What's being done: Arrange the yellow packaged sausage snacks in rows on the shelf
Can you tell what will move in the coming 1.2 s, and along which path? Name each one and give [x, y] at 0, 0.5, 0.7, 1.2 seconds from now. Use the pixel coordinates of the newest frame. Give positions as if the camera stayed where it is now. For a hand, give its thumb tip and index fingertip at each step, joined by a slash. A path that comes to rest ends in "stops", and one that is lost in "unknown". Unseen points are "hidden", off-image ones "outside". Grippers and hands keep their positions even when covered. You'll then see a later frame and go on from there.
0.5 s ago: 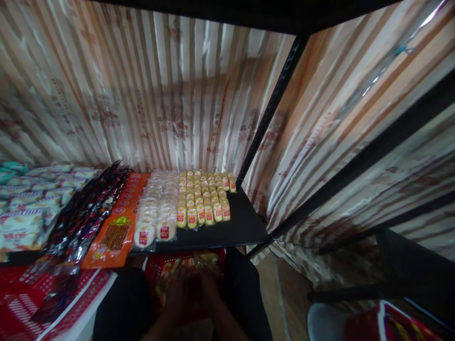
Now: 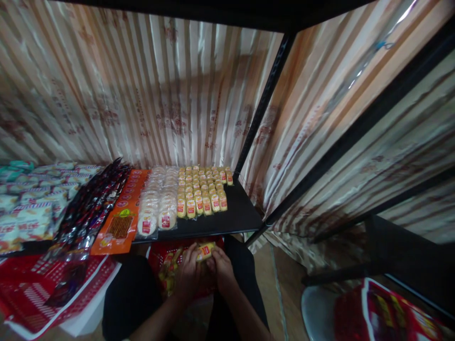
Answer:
yellow packaged sausage snack: [205, 251] [222, 240] [227, 239] [235, 230]
left hand: [197, 260]/[201, 251] [211, 245]/[216, 235] [217, 241]/[222, 233] [227, 226]/[234, 223]

